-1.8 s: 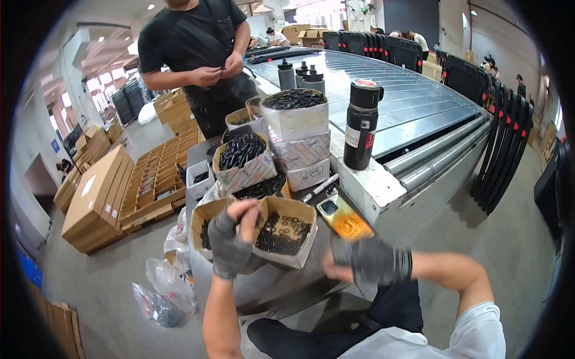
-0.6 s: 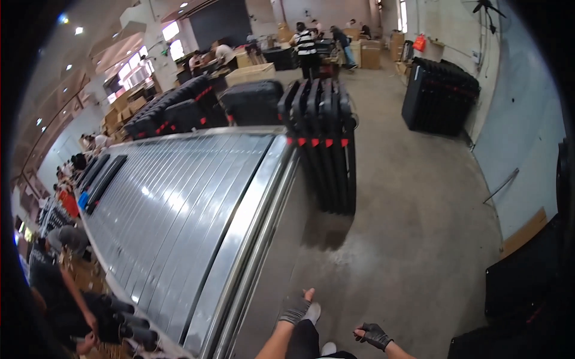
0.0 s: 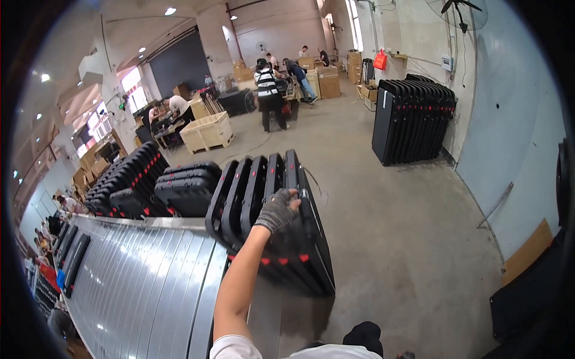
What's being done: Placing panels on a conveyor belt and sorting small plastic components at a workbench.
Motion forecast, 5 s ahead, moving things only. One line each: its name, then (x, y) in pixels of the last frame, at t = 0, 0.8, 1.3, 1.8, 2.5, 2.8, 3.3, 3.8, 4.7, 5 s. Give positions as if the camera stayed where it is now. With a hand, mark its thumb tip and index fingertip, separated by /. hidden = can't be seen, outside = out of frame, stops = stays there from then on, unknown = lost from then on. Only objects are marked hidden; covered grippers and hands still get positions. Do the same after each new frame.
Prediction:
black treadmill deck panel: (311, 224) (300, 250) (320, 275) (315, 325) (324, 347) outside outside outside (118, 317) (101, 289)
left hand: (298, 204)/(293, 192) (296, 162)/(294, 158) (318, 248)/(308, 218) outside outside unknown
right hand: (398, 350)/(400, 348) (360, 190)/(359, 187) (347, 233)/(343, 232) (351, 285)/(344, 274) (332, 303)/(329, 303) (294, 352)/(290, 346) (155, 331)/(160, 315) (258, 321)/(269, 329) (114, 288)/(112, 278) (142, 300)/(142, 302)

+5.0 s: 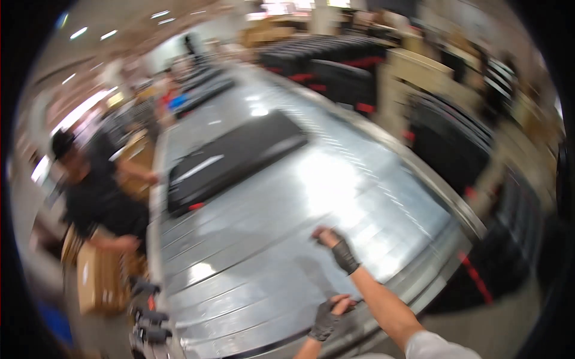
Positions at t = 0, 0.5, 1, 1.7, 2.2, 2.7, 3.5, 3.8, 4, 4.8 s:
black treadmill deck panel: (508, 259) (508, 259) (487, 252) (506, 288) (486, 325) (417, 355) outside outside (311, 357) (305, 314)
left hand: (341, 299)/(343, 294) (499, 285)/(499, 278) (524, 197)/(523, 183) (539, 244)/(541, 233) (498, 352)/(511, 333) outside outside outside outside outside
right hand: (319, 235)/(311, 234) outside outside (525, 275)/(526, 267) (492, 340)/(489, 336) (456, 333)/(460, 319) outside/(425, 356) outside (339, 342)/(352, 308) (418, 299)/(402, 303)

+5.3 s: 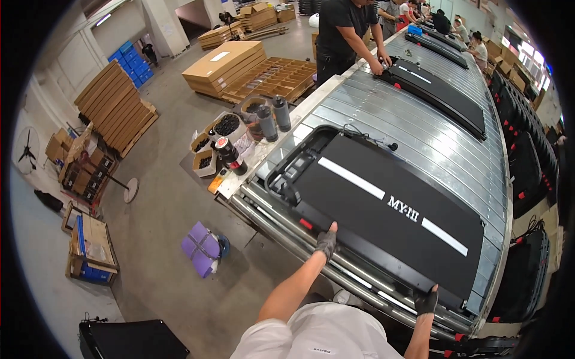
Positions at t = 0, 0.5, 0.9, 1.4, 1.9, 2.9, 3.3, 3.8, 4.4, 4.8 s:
black treadmill deck panel: (382, 211) (404, 170) stops
black treadmill deck panel: outside outside outside outside (452, 357) outside outside (352, 344) (335, 336) (313, 307)
left hand: (333, 223)/(331, 231) (342, 290)/(340, 295) (350, 303)/(348, 304) outside/(473, 357) unknown
right hand: (438, 283)/(428, 277) (394, 295)/(389, 296) (367, 340)/(362, 339) outside outside outside (341, 356)/(342, 349) outside outside/(372, 354) (360, 351)/(374, 345)

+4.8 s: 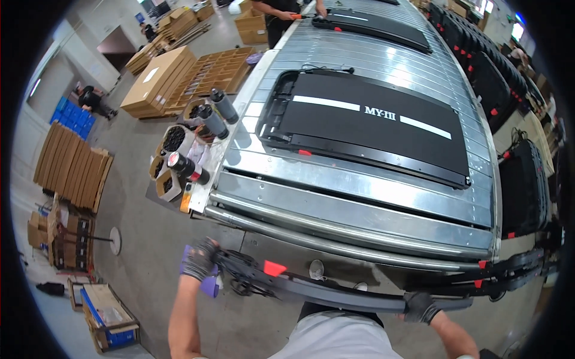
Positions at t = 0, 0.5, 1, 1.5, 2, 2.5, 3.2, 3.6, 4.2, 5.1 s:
black treadmill deck panel: (332, 292) (345, 226) (341, 222) (341, 222) (344, 218) (342, 221) (339, 220) (327, 214) stops
left hand: (210, 254)/(215, 248) (230, 150)/(230, 143) (263, 283)/(264, 289) (288, 259)/(296, 260) (285, 249)/(290, 248) (290, 245)/(293, 251) (292, 243)/(292, 249) (294, 276)/(297, 273) (204, 291)/(205, 291) (152, 198)/(154, 190)
right hand: (397, 315)/(407, 304) (409, 170)/(417, 164) (407, 302)/(395, 303) (426, 278)/(410, 273) (424, 269)/(411, 265) (424, 267)/(412, 263) (420, 265)/(410, 260) (391, 286)/(384, 288) (224, 273)/(229, 275) (158, 226)/(161, 222)

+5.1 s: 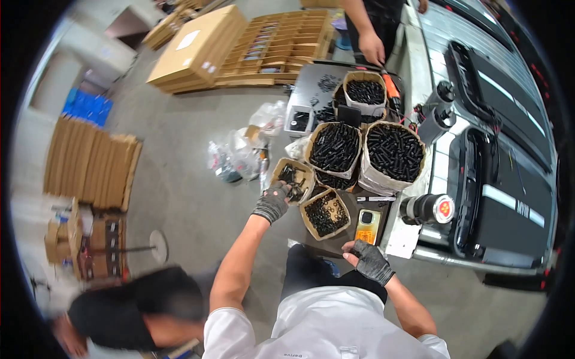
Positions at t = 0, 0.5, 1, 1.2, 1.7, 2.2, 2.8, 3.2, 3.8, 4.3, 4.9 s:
handful of black bolts: hidden hidden hidden (304, 176) (297, 176) (293, 179) (297, 190) (306, 187) (308, 192) (308, 190) (312, 197)
left hand: (287, 200)/(288, 187) (303, 192)/(309, 186) (303, 185)/(307, 179) (305, 179)/(308, 174) (300, 178)/(302, 173) (295, 179)/(299, 174) (297, 186)/(299, 173) (309, 193)/(311, 186) (307, 195)/(309, 186) (305, 191)/(306, 184) (309, 196)/(310, 189)
right hand: (346, 256)/(345, 248) (334, 228)/(326, 203) (329, 219)/(322, 212) (332, 211)/(326, 204) (337, 215)/(333, 210) (328, 226)/(333, 214) (316, 199)/(319, 192) (313, 199)/(315, 192) (316, 201)/(319, 193) (329, 226)/(335, 216) (336, 219)/(338, 215)

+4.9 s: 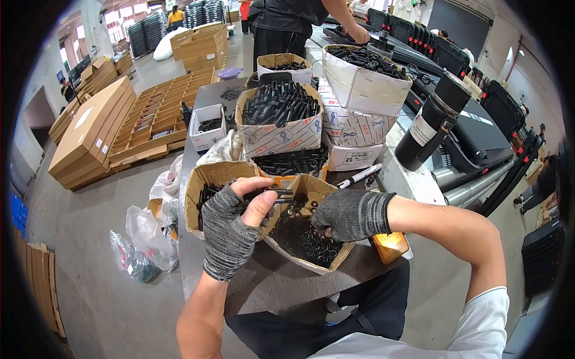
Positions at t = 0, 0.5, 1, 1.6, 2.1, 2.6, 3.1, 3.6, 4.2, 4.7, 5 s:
handful of black bolts: (277, 195) (279, 197) (260, 191) (262, 192) (263, 195) (247, 183) (244, 184) (248, 186) (220, 183) (236, 187) (250, 185)
left hand: (272, 194)/(267, 183) (274, 197)/(269, 186) (256, 195)/(248, 182) (255, 197)/(246, 183) (256, 195)/(251, 184) (234, 181)/(231, 176) (223, 179)/(228, 174) (230, 183)/(235, 176) (204, 178)/(217, 172) (217, 180)/(227, 172) (233, 181)/(239, 175)
right hand: (327, 233)/(324, 230) (328, 234)/(324, 229) (334, 211)/(331, 201) (312, 231)/(300, 225) (312, 218)/(306, 205) (268, 196)/(262, 181) (259, 174)/(256, 161) (250, 162)/(246, 165) (285, 188)/(281, 181) (299, 215)/(297, 213) (303, 213)/(303, 208)

